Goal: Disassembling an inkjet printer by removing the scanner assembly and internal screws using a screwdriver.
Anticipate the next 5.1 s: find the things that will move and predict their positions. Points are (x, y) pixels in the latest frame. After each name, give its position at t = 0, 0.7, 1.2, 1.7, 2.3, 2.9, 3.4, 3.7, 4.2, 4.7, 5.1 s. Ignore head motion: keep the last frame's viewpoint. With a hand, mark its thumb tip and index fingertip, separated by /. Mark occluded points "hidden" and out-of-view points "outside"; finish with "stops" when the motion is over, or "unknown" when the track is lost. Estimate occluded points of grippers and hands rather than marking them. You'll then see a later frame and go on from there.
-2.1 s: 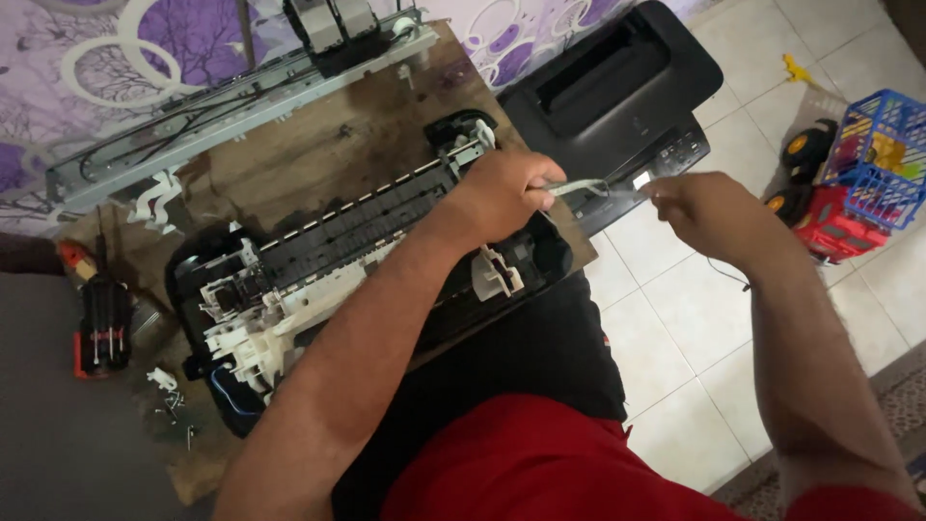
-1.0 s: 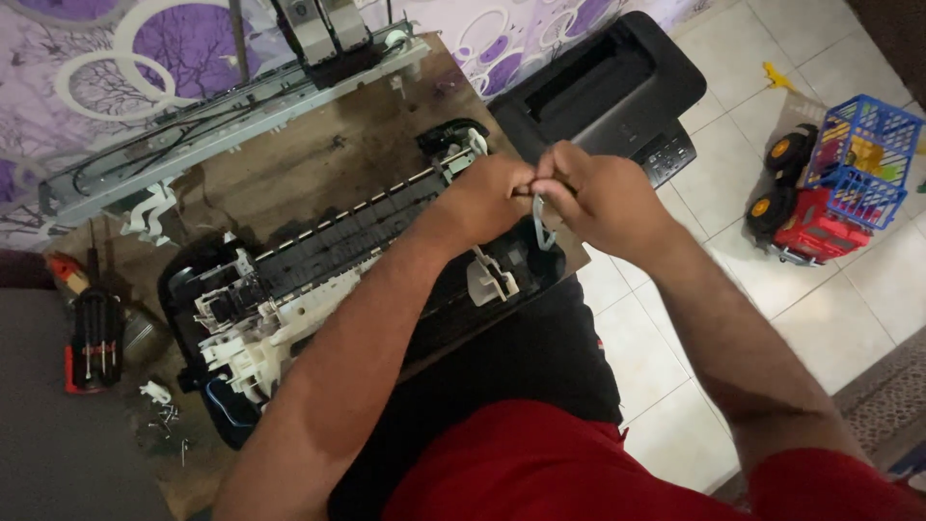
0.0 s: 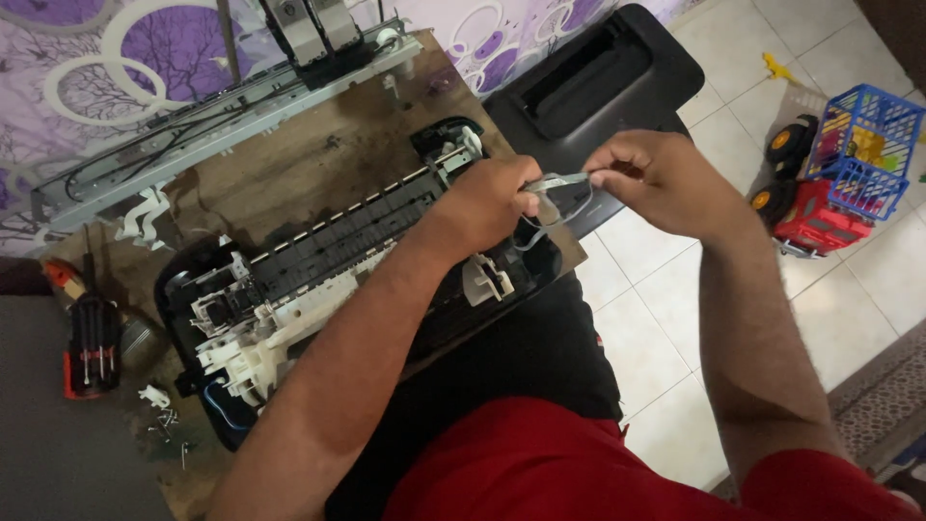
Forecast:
grey flat ribbon cable: (556, 192) (554, 182) (554, 185) (565, 183) (563, 188) (560, 197) (564, 186) (580, 198) (570, 190) (562, 177) (559, 169)
left hand: (535, 195)/(538, 185) (535, 187)/(546, 154) (542, 182)/(543, 168) (544, 183)/(552, 157) (543, 190)/(556, 162) (542, 181)/(548, 176) (538, 186)/(564, 157) (528, 199)/(588, 165) (548, 199)/(546, 187) (543, 179)/(559, 162) (532, 168)/(561, 142)
right hand: (597, 171)/(584, 170) (561, 193)/(560, 166) (559, 200)/(563, 183) (575, 200)/(570, 194) (575, 188)/(568, 181) (540, 204)/(558, 181) (624, 186)/(634, 189) (666, 193)/(683, 197) (716, 163)/(730, 171) (637, 176)/(648, 180) (601, 169)/(615, 170)

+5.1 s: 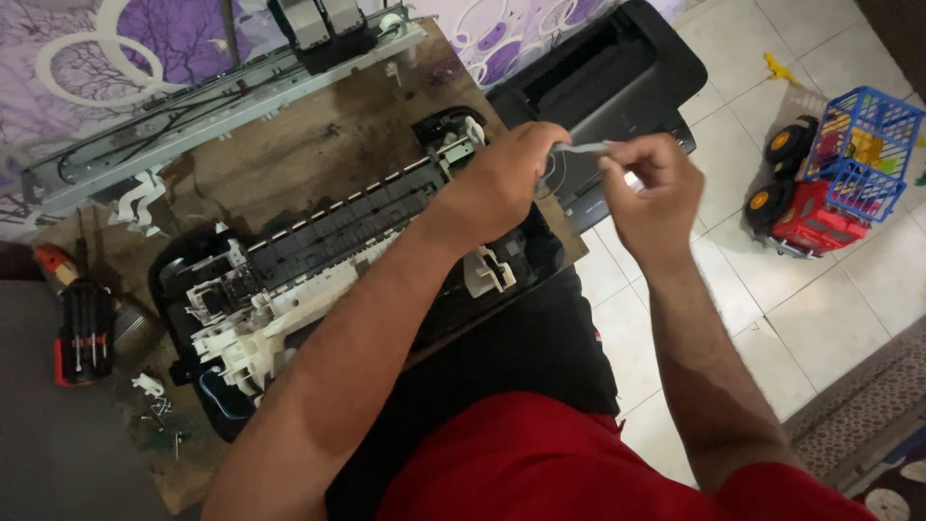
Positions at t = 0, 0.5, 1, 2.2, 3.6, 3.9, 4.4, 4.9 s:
grey flat ribbon cable: (561, 158) (553, 167) (556, 164) (572, 173) (548, 225) stops
left hand: (535, 156)/(565, 130) (526, 159)/(562, 112) (524, 169)/(569, 120) (544, 173)/(595, 127) (472, 209)/(547, 159) (155, 404)/(149, 372) (256, 411)/(272, 383) (318, 402)/(315, 379)
right hand: (605, 158)/(619, 160) (538, 168)/(547, 172) (553, 186)/(564, 166) (541, 204)/(555, 198) (592, 240)/(593, 184) (613, 233)/(608, 200) (435, 338)/(413, 305) (435, 347)/(415, 312)

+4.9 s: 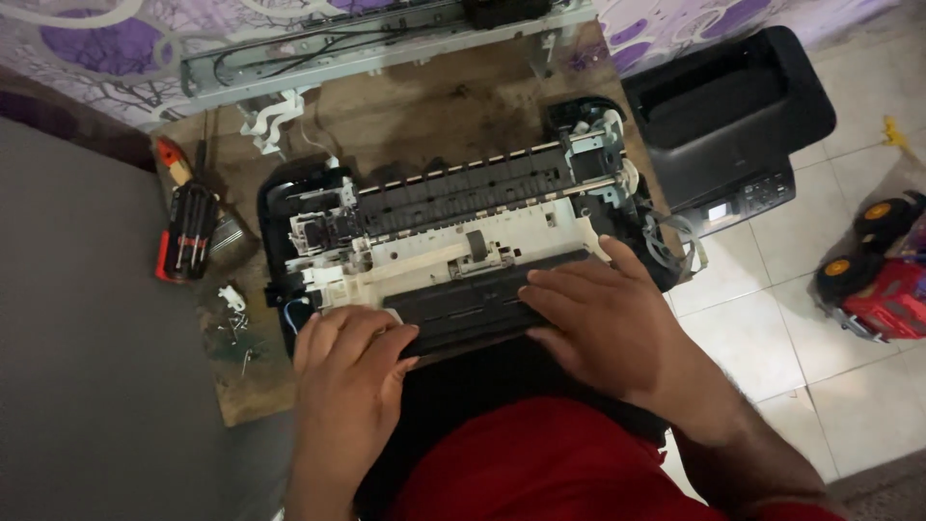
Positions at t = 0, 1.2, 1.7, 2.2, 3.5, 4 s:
left hand: (409, 357)/(413, 335) (419, 363)/(421, 326) (418, 363)/(420, 326) (417, 366)/(415, 325) (410, 352)/(412, 324) (200, 355)/(171, 320)
right hand: (532, 334)/(522, 294) (483, 356)/(463, 232) (476, 354)/(461, 242) (473, 369)/(461, 239) (489, 343)/(459, 238) (469, 355)/(435, 258)

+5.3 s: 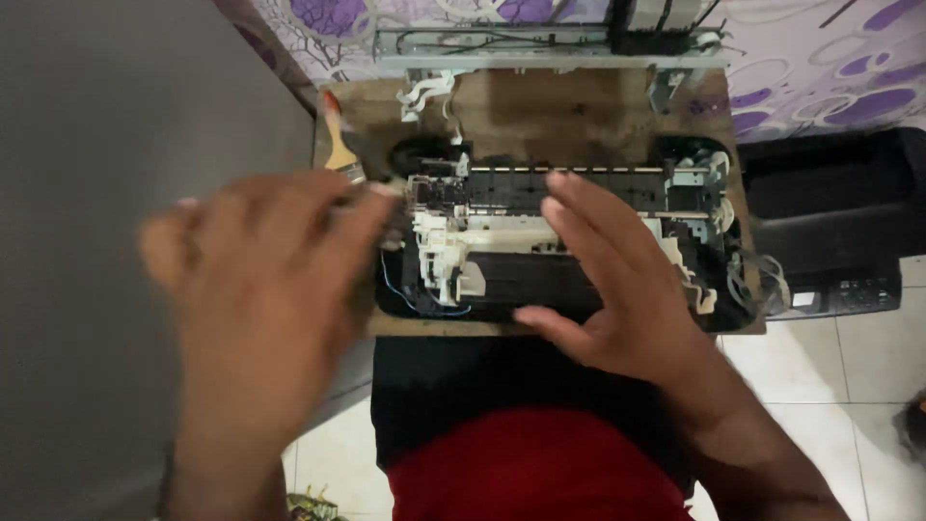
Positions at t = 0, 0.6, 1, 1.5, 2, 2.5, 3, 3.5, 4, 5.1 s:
grey flat ribbon cable: (761, 284) (761, 284) (761, 284) (761, 284) (831, 261) (871, 206) (893, 189) (885, 151) (805, 123) (653, 158)
opened inkjet printer chassis: (557, 232) (557, 232) (557, 232) (557, 232) (603, 276) (657, 272) (693, 286) (745, 298) (745, 317) (707, 317)
red and black multi-bit screwdriver: (362, 207) (488, 320) (717, 289) (807, 326) (755, 430) (808, 389) (835, 371) outside outside (925, 291)
left hand: (334, 262)/(382, 179) (587, 357)/(582, 347) (363, 321)/(347, 285) (372, 309)/(351, 276) (452, 374)/(454, 378) (440, 328)/(441, 342) (491, 299)/(496, 297) (567, 371)/(547, 383) (663, 475)/(634, 460) (538, 259)/(539, 215)
right hand: (512, 312)/(549, 208) (565, 383)/(534, 294) (715, 358)/(704, 303) (710, 373)/(754, 310) (678, 440)/(688, 414) (737, 381)/(748, 383) (773, 357)/(773, 372) (893, 371)/(881, 382) (902, 362)/outside (866, 344)/(859, 292)

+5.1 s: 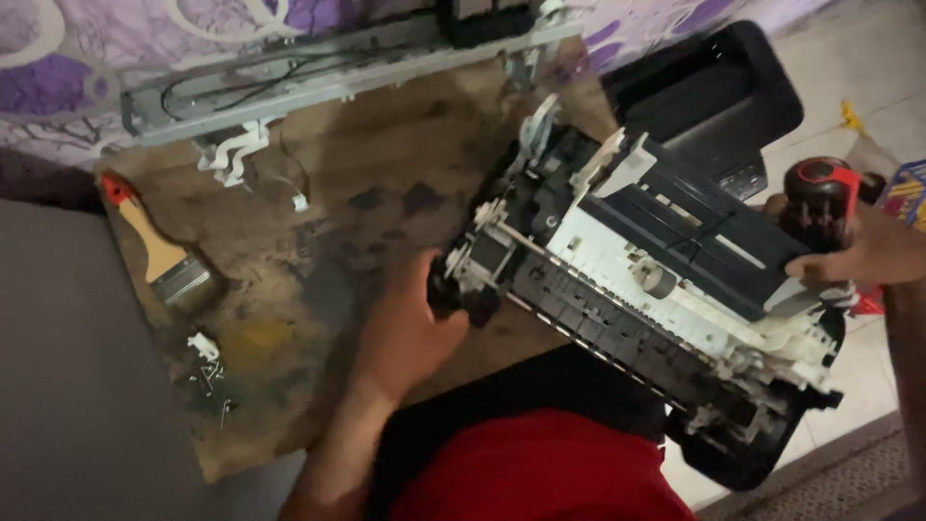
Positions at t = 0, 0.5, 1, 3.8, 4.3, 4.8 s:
grey flat ribbon cable: (538, 127) (474, 189) (496, 190) (261, 302) (265, 232) (285, 207)
opened inkjet printer chassis: (639, 284) (607, 294) (622, 296) (445, 249) (430, 225) (425, 226)
red and black multi-bit screwdriver: (819, 203) (741, 175) hidden hidden hidden hidden
left hand: (461, 311)/(444, 255) (451, 382)/(412, 325) (449, 379)/(416, 325) (274, 312)/(256, 260) (274, 280)/(268, 249) (301, 267)/(289, 247)
right hand: (781, 266)/(761, 213) (736, 231)/(716, 180) (879, 283)/(860, 283) unknown

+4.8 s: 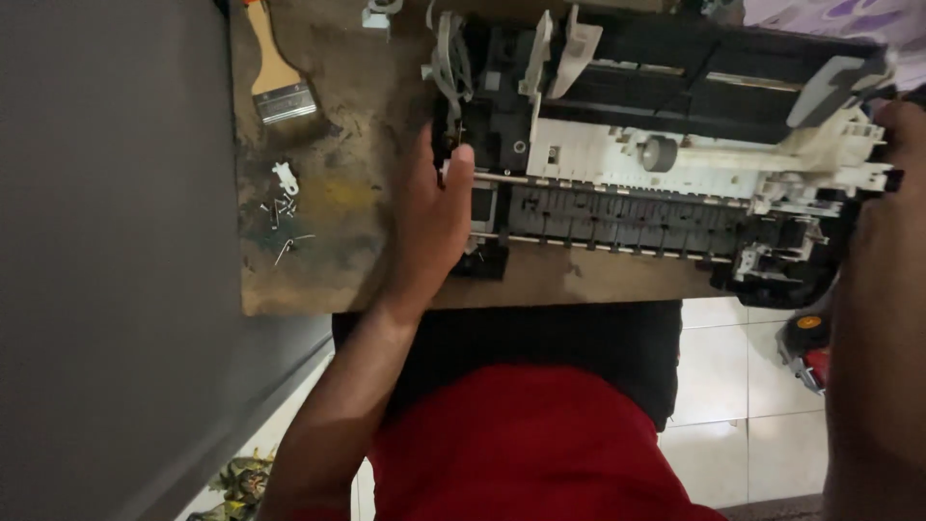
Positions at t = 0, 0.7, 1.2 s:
grey flat ribbon cable: (450, 61) (441, 12) (441, 12)
opened inkjet printer chassis: (651, 159) (647, 100) (634, 97)
left hand: (459, 150)/(427, 113) (405, 216)/(388, 163) (517, 317)/(511, 269)

